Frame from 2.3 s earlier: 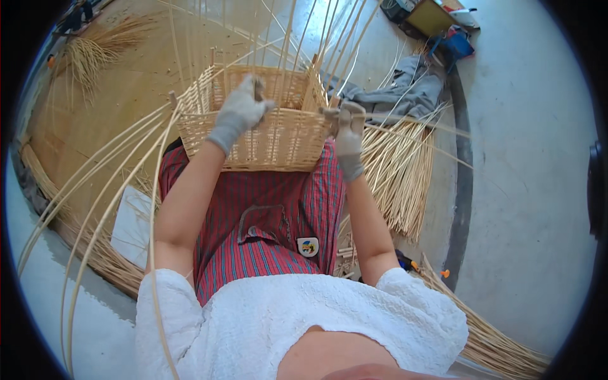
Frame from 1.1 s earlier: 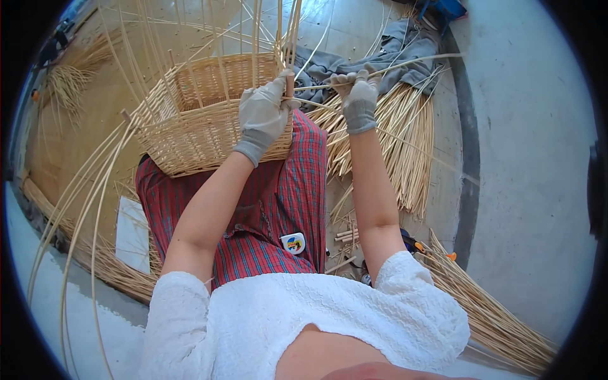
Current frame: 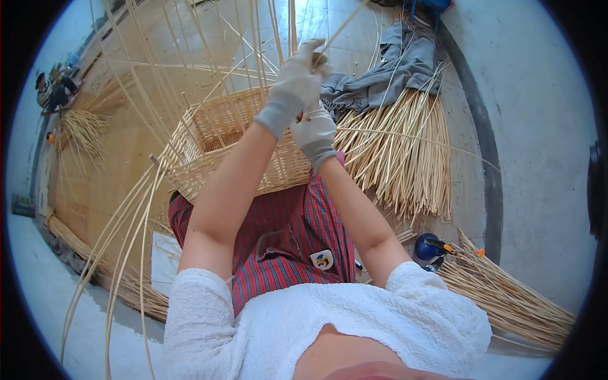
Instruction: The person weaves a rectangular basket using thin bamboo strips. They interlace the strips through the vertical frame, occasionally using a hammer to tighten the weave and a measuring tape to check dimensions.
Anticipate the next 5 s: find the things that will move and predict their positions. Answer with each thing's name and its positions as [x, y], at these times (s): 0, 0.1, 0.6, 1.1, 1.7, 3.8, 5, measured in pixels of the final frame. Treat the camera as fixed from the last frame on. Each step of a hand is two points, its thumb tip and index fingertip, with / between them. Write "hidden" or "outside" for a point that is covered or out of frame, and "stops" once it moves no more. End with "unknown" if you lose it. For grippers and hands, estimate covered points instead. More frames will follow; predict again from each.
rectangular woven basket: [237, 144] [238, 147] [241, 152] [240, 149] [239, 144] [244, 149] [253, 144]
thin bamboo strip: [340, 30] [294, 22] [326, 105] [355, 107] [355, 107] hidden hidden
thin bamboo strip: hidden hidden hidden hidden hidden [144, 178] [117, 109]
left hand: [323, 66]/[321, 41] [312, 65]/[305, 37] [285, 92]/[291, 78] [232, 211]/[235, 204] [248, 215]/[252, 209] [151, 191]/[153, 183] [189, 152]/[172, 150]
right hand: [290, 112]/[301, 104] [289, 111]/[297, 102] [345, 72]/[338, 72] [351, 220]/[349, 218] [358, 295]/[359, 272] [255, 122]/[244, 142] [151, 95]/[143, 71]

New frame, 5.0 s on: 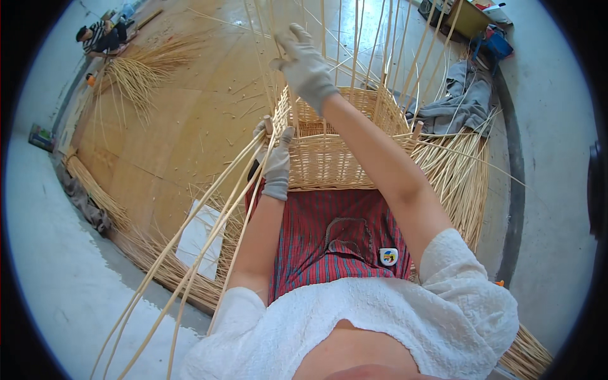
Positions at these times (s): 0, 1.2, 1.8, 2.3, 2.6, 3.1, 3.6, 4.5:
thin bamboo strip: [274, 52] [450, 140] [479, 150] [479, 161] [482, 158] [475, 146] [475, 146] hidden
thin bamboo strip: hidden hidden hidden hidden hidden [215, 205] [202, 226] [307, 88]
left hand: [293, 129]/[270, 122] [341, 127]/[333, 126] [364, 128]/[359, 123] [382, 124]/[372, 124] [380, 124]/[368, 125] [262, 155]/[257, 145] [251, 183]/[242, 170] [305, 123]/[307, 123]
right hand: [279, 59]/[277, 31] [406, 135]/[404, 126] [422, 136]/[426, 124] [437, 143]/[438, 133] [431, 148]/[429, 143] [267, 238]/[252, 227] [266, 208]/[248, 207] [319, 55]/[317, 30]

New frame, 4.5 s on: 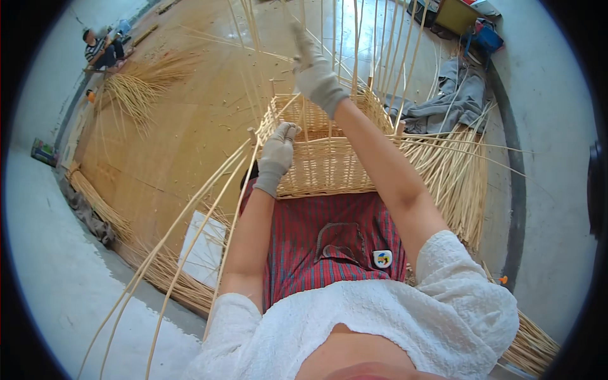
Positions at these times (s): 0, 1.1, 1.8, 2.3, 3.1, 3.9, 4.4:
rectangular woven basket: [325, 147] [328, 146] [327, 146] [337, 144] [346, 142] [333, 145] [331, 151]
thin bamboo strip: [293, 97] [444, 141] [398, 77] [459, 117] [326, 156] [412, 99] [402, 100]
left hand: [293, 132]/[296, 131] [340, 127]/[333, 137] [371, 132]/[364, 134] [392, 157]/[389, 119] [354, 136]/[353, 126] [278, 195]/[265, 180] [251, 171]/[247, 167]
right hand: [301, 64]/[296, 41] [402, 123]/[408, 108] [407, 96]/[409, 84] [444, 116]/[444, 112] [394, 126]/[397, 112] [396, 130]/[404, 121] [395, 137]/[401, 124]

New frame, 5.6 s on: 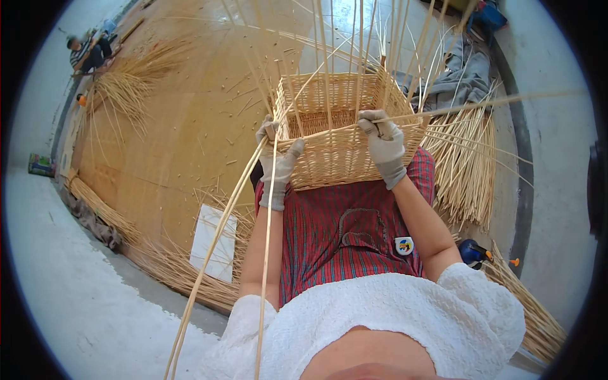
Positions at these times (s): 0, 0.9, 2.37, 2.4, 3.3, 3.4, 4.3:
thin bamboo strip: [437, 112] [418, 122] [466, 139] [477, 148] hidden hidden hidden
thin bamboo strip: [313, 73] [313, 73] hidden hidden [252, 70] [253, 54] [283, 109]
left hand: [304, 143]/[274, 123] [277, 143]/[261, 133] [370, 115]/[363, 117] [370, 115]/[364, 119] [280, 157]/[265, 133] [281, 151]/[267, 126] [280, 160]/[260, 140]
right hand: [363, 122]/[360, 116] [386, 123]/[386, 115] [422, 103]/[423, 98] [419, 93]/[421, 85] [266, 96]/[296, 83] [274, 71]/[302, 75] [301, 101]/[293, 109]

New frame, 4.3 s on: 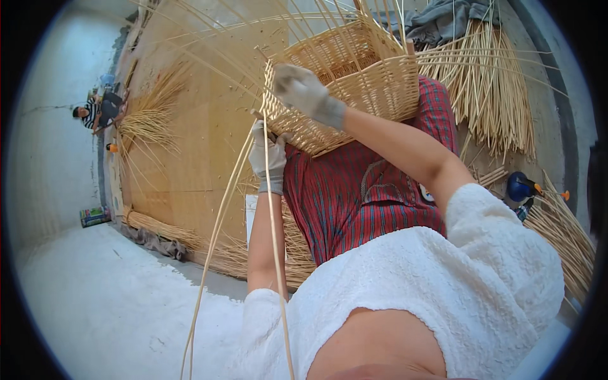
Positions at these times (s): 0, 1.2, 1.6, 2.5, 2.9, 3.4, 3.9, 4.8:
thin bamboo strip: [265, 90] [444, 28] outside [479, 4] outside [312, 96] [401, 6] hidden
left hand: [289, 134]/[264, 122] [298, 79]/[293, 89] [338, 67]/[341, 85] [376, 52]/[357, 38] [401, 58]/[396, 42] [334, 63]/[340, 63] [418, 89]/[412, 69] [280, 131]/[247, 111]
right hand: [276, 78]/[273, 88] [379, 67]/[378, 63] [344, 21]/[327, 0] [455, 16]/[449, 13] [462, 23]/[453, 8] [386, 50]/[390, 41] [395, 42]/[395, 29] [301, 226]/[304, 217]

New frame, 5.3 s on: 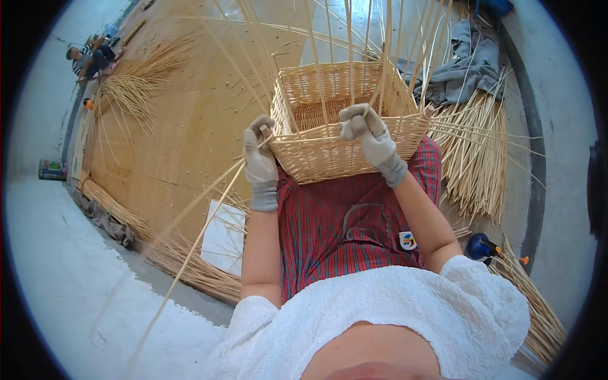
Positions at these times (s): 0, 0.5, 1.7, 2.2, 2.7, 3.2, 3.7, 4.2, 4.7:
thin bamboo strip: [309, 140] [335, 123] [435, 121] [459, 125] [479, 117] [485, 132] hidden hidden hidden
thin bamboo strip: hidden [247, 241] [247, 241] [247, 241] [247, 241] [247, 241] [326, 109] [344, 36] [433, 114]
left hand: [248, 131]/[262, 122] [301, 134]/[270, 124] [330, 118]/[328, 119] [347, 105]/[334, 108] [363, 118]/[362, 109] [376, 113]/[369, 104] [315, 163]/[315, 149] [307, 117]/[307, 108] [314, 106]/[310, 116]
right hand: [353, 118]/[348, 118] [357, 126]/[353, 117] [386, 113]/[390, 107] [413, 112]/[406, 108] [437, 115]/[439, 105] [427, 139]/[417, 133] [349, 86]/[350, 77] [343, 78]/[350, 45] [394, 112]/[394, 109]

